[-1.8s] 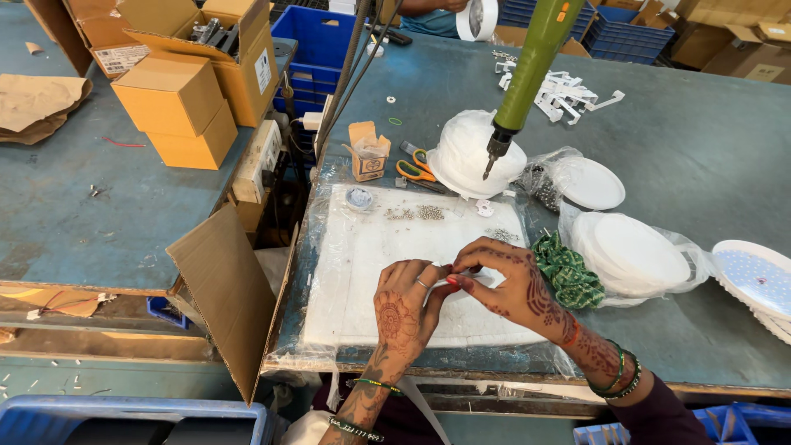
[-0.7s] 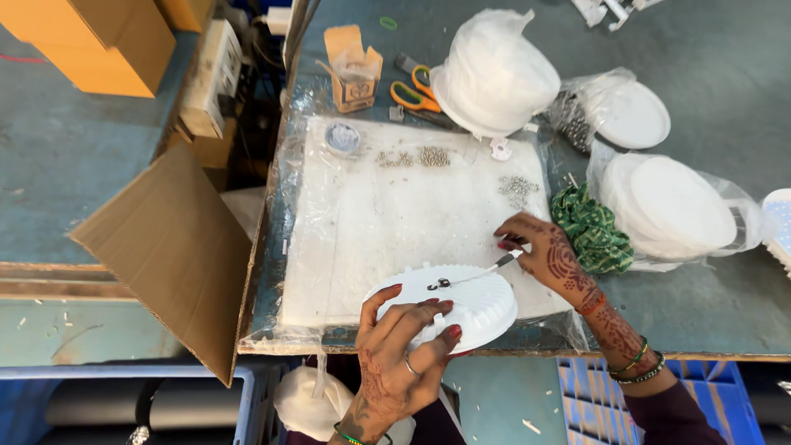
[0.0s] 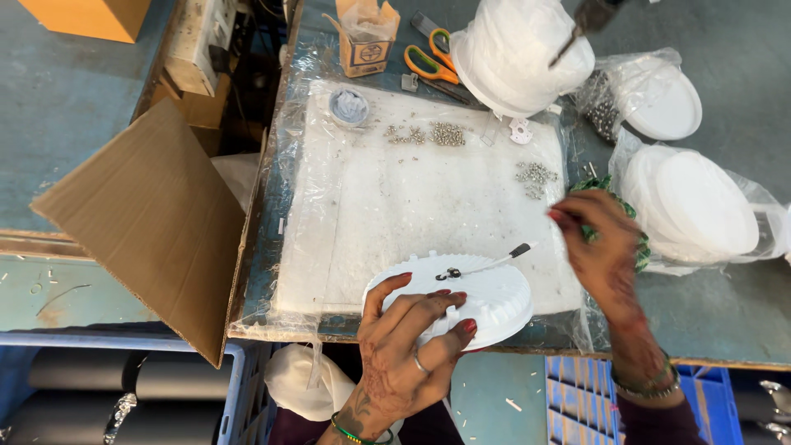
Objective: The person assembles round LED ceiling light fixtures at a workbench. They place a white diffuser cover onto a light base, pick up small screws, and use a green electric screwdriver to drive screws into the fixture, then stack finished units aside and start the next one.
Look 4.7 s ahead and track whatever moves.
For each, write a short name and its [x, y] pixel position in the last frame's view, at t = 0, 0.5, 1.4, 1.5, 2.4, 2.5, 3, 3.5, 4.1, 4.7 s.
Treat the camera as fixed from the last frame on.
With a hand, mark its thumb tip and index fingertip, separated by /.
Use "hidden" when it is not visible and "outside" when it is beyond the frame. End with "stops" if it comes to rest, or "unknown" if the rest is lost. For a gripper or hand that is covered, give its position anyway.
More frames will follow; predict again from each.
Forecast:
round white LED light fixture: [450, 303] [457, 273] [468, 245] [470, 246] [471, 243] [471, 243] [473, 245] [473, 248] [467, 249] [467, 239]
green electric screwdriver: [593, 15] [593, 15] [593, 15] [593, 15] outside outside [710, 10] [663, 31] [693, 71] outside
left hand: [461, 335]/[466, 327] [467, 313]/[482, 296] [456, 269]/[463, 249] [459, 270]/[462, 250] [461, 263]/[466, 246] [460, 264]/[467, 244] [459, 264]/[470, 245] [463, 268]/[465, 250] [469, 252]/[460, 233] [472, 251]/[460, 230]
right hand: [553, 216]/[555, 208] [506, 307]/[508, 300] [600, 78]/[642, 22] outside outside/[639, 95] outside/[639, 102] outside/[614, 112] outside/[583, 119] outside/[580, 179] [555, 230]/[631, 146]

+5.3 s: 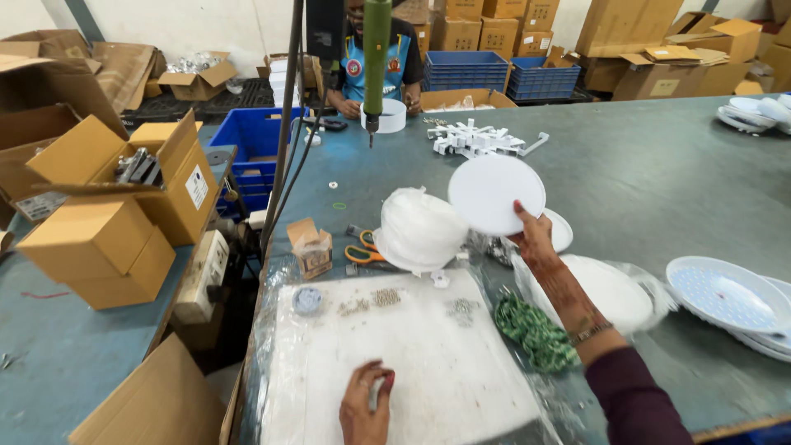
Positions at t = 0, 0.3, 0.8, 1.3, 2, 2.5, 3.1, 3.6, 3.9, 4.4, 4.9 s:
round white LED light fixture: [497, 194] [483, 195] [429, 169] [429, 169] [429, 169] hidden hidden hidden hidden hidden hidden
round white LED light fixture: [729, 294] [729, 294] [729, 294] [726, 294] [734, 299] [420, 363] [407, 390] [404, 384] stops
left hand: [388, 378]/[384, 369] [391, 383]/[390, 381] [376, 397]/[374, 397] [374, 385]/[371, 387] [380, 376]/[377, 364] [381, 386]/[375, 377] [391, 440]/[378, 434] [432, 434]/[389, 360] [424, 437]/[410, 369] [424, 444]/[416, 382] outside/[418, 384]
right hand: [514, 199]/[513, 198] [496, 180]/[496, 187] [439, 183]/[432, 175] [657, 292]/[678, 279] [754, 279]/[749, 270] [465, 314]/[451, 307] [432, 348]/[415, 337] [425, 371]/[414, 360] [434, 407]/[418, 388] [485, 326]/[478, 312] [525, 307]/[520, 294]

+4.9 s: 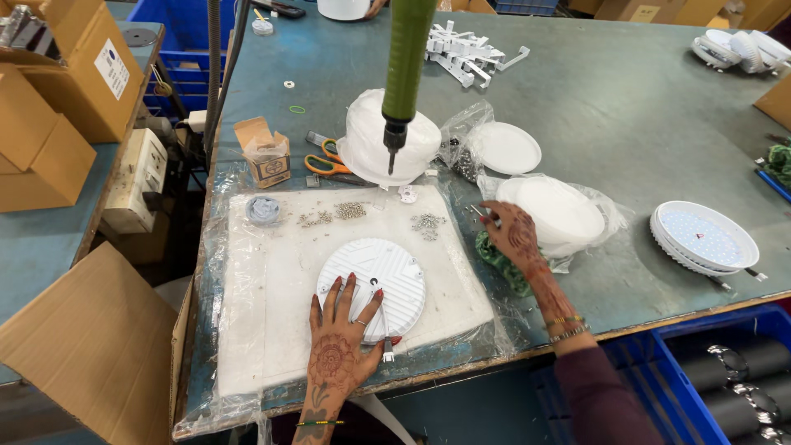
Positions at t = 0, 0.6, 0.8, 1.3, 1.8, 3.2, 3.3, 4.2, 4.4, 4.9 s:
small black cable clip with screw: hidden hidden hidden hidden hidden hidden hidden [428, 241] [379, 270] [379, 272]
handful of black clips: hidden hidden hidden hidden hidden [463, 221] [451, 232] [469, 221] stops
left hand: [386, 344]/[381, 290] [383, 344]/[381, 290] [387, 346]/[381, 292] [391, 349]/[384, 294] [387, 349]/[384, 290] [386, 336]/[382, 288] [386, 335]/[383, 290] [385, 331]/[379, 287] [385, 330]/[381, 290] [387, 324]/[381, 287]
right hand: [488, 223]/[484, 211] [486, 177]/[474, 166] [448, 145]/[442, 134] [440, 165]/[440, 153] [454, 164]/[452, 154] [460, 222]/[455, 218] [446, 235]/[440, 231] [428, 246]/[422, 238] [397, 269]/[387, 264] [396, 273]/[382, 274]

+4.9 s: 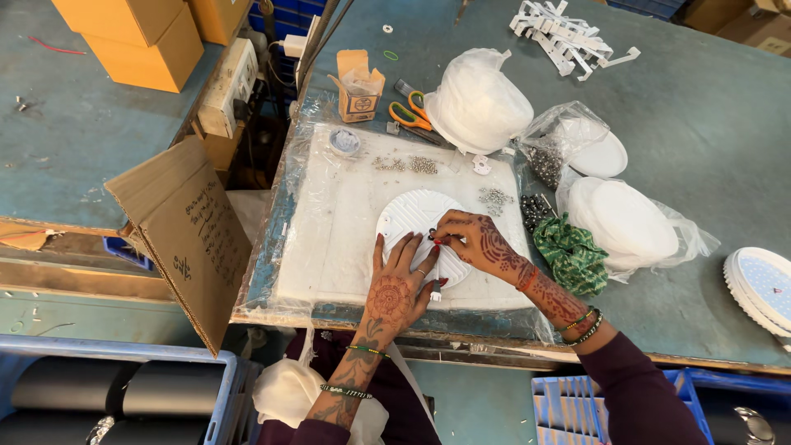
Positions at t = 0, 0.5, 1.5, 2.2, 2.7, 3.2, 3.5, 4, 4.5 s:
green electric screwdriver: [462, 9] [462, 9] [462, 9] outside [598, 19] [562, 116] [544, 129] [570, 138] [557, 141]
left hand: [431, 285]/[435, 248] [434, 287]/[437, 250] [433, 287]/[429, 235] [432, 286]/[422, 235] [438, 286]/[425, 237] [438, 288]/[427, 236] [430, 291]/[430, 236] [437, 289]/[428, 235] [443, 286]/[421, 231]
right hand: [450, 240]/[436, 237] [450, 239]/[439, 237] [441, 238]/[446, 216] outside [590, 12]/[520, 13] [519, 162]/[482, 149] [511, 169]/[479, 153] [527, 165]/[486, 150] [520, 168]/[481, 151]

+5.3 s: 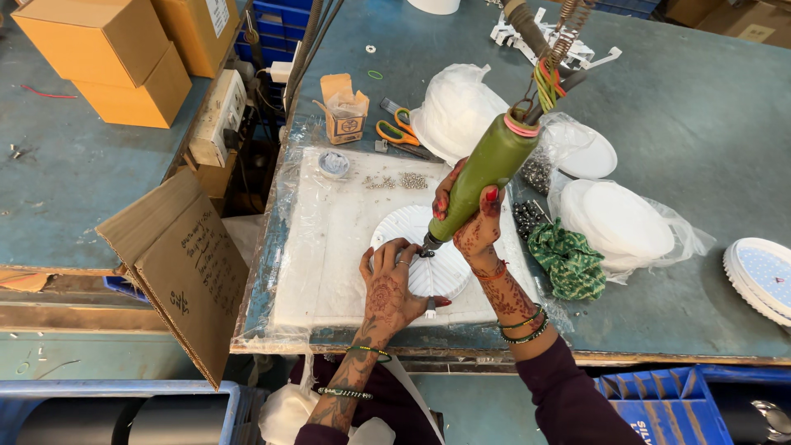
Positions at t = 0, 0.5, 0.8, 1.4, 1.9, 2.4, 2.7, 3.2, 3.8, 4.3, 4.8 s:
green electric screwdriver: [482, 178] [494, 168] [493, 170] [479, 181] [489, 198] [508, 165] [489, 172] [481, 175] [484, 175] [486, 176] [490, 166]
left hand: [450, 307]/[414, 247] [450, 305]/[417, 248] [441, 302]/[423, 251] [442, 302]/[424, 250] [440, 310]/[424, 255] [436, 300]/[421, 246] [432, 299]/[423, 244] [430, 299]/[421, 246] [429, 302]/[423, 248] [437, 302]/[422, 247] [426, 299]/[418, 247]
right hand: [494, 192]/[459, 174] [511, 182]/[468, 166] [505, 183]/[469, 167] [485, 199]/[453, 177] [495, 226]/[460, 194] [520, 184]/[478, 167] [500, 190]/[462, 171] [487, 194]/[456, 172] [495, 191]/[459, 172] [499, 196]/[460, 173] [501, 183]/[466, 163]

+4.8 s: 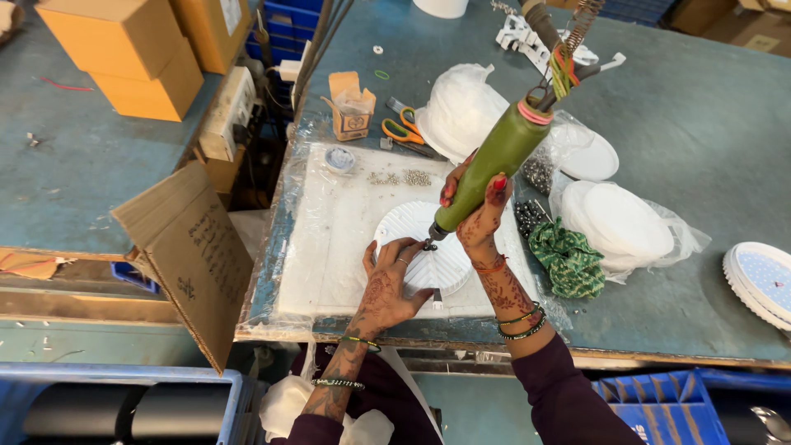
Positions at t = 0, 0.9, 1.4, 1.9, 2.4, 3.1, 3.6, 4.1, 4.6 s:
green electric screwdriver: [493, 164] [542, 136] [559, 149] [625, 220] [597, 260] [575, 271] [563, 273] [567, 278] [567, 269]
small black cable clip with screw: [429, 246] [422, 243] [423, 232] [492, 320] [482, 330] stops
left hand: [427, 295]/[421, 244] [422, 249]/[422, 242] [424, 234]/[423, 225] [490, 332]/[490, 325] [475, 338]/[477, 328] stops
right hand: [503, 180]/[470, 161] [563, 146]/[515, 140] [577, 160]/[531, 149] [651, 245]/[583, 220] [609, 290]/[556, 254] [582, 304]/[537, 266] [569, 301]/[527, 266] [574, 307]/[531, 269] [576, 298]/[533, 259]

